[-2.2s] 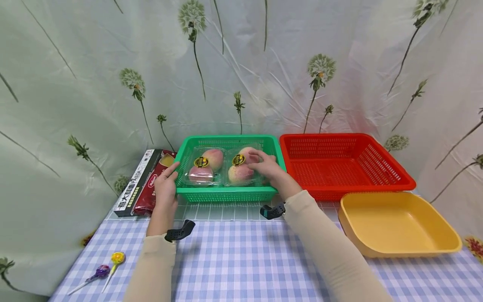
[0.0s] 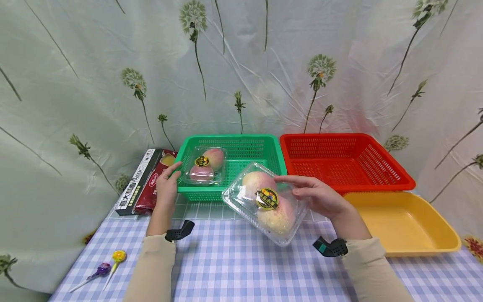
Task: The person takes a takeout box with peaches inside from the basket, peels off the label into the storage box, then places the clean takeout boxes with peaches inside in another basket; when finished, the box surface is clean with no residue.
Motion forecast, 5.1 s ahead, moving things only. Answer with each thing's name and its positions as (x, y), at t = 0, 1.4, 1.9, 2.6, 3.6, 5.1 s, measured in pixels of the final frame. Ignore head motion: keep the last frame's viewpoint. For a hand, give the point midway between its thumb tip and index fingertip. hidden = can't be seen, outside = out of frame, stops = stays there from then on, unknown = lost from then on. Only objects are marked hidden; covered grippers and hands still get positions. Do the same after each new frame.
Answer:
clear plastic box of peaches: (266, 203) (269, 227) (271, 227) (271, 226) stops
round black and yellow label: (266, 199) (271, 223) (271, 222) (271, 222) (274, 217) (314, 186)
left hand: (175, 166) (216, 165) (256, 212) (251, 224) (254, 221) (255, 221)
right hand: (282, 187) (277, 202) (278, 204) (277, 208) (272, 219) (313, 185)

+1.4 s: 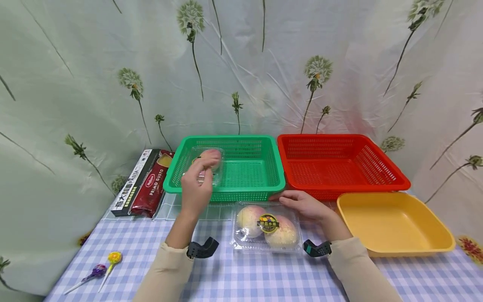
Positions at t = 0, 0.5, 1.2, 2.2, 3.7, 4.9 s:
round black and yellow label: (268, 223) (268, 223) (268, 223) (271, 218) (310, 186) (357, 208)
left hand: (213, 166) (253, 212) (249, 224) (251, 222) stops
right hand: (274, 202) (275, 205) (274, 208) (269, 220) (309, 185) (355, 206)

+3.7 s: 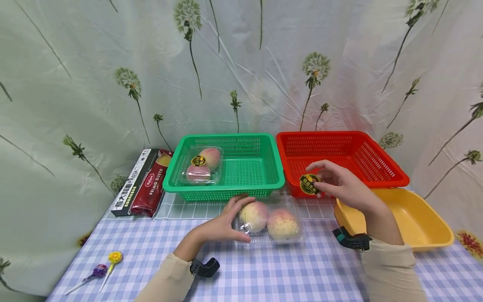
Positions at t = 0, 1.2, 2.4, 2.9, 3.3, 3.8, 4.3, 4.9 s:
clear plastic box of peaches: (269, 221) (269, 222) (270, 222) (269, 223) (269, 223) (274, 222) (274, 225) (276, 230)
round black and yellow label: (309, 184) (357, 205) (350, 213) stops
left hand: (251, 220) (251, 220) (251, 220) (249, 220) (249, 219) (254, 209) (251, 205) (257, 211)
right hand: (309, 182) (354, 203) (357, 197) (370, 166) (384, 169) (388, 170) (391, 171) unknown

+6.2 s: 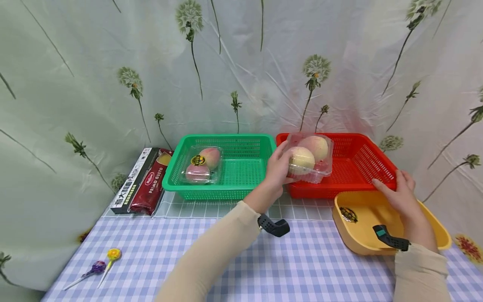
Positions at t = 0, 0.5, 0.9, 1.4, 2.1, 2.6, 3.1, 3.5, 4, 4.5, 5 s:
clear plastic box of peaches: (309, 157) (317, 157) (320, 165) (327, 168) (337, 167) stops
left hand: (289, 145) (306, 145) (311, 152) (317, 168) (321, 163) (313, 163) (272, 168) (232, 164) (195, 161) (177, 165) (174, 166)

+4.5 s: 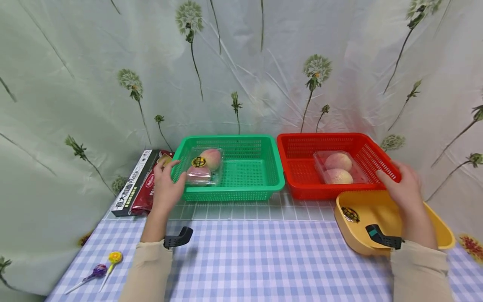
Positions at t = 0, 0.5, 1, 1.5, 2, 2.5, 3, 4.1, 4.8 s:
clear plastic box of peaches: (203, 167) (203, 167) (203, 167) (203, 167) (203, 167) (203, 167) (209, 167) (235, 164) (248, 165)
round black and yellow label: (198, 162) (198, 162) (198, 162) (198, 162) (198, 162) (199, 162) (204, 163) (231, 161) (252, 157)

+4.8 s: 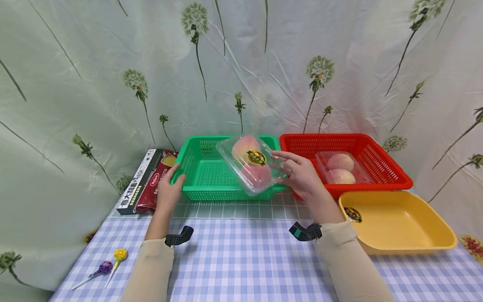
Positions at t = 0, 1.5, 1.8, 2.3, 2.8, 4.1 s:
clear plastic box of peaches: (252, 164) (268, 226) stops
round black and yellow label: (256, 157) (274, 223) (276, 221) stops
right hand: (274, 158) (278, 202) (280, 204) (286, 202) (277, 216) (273, 222)

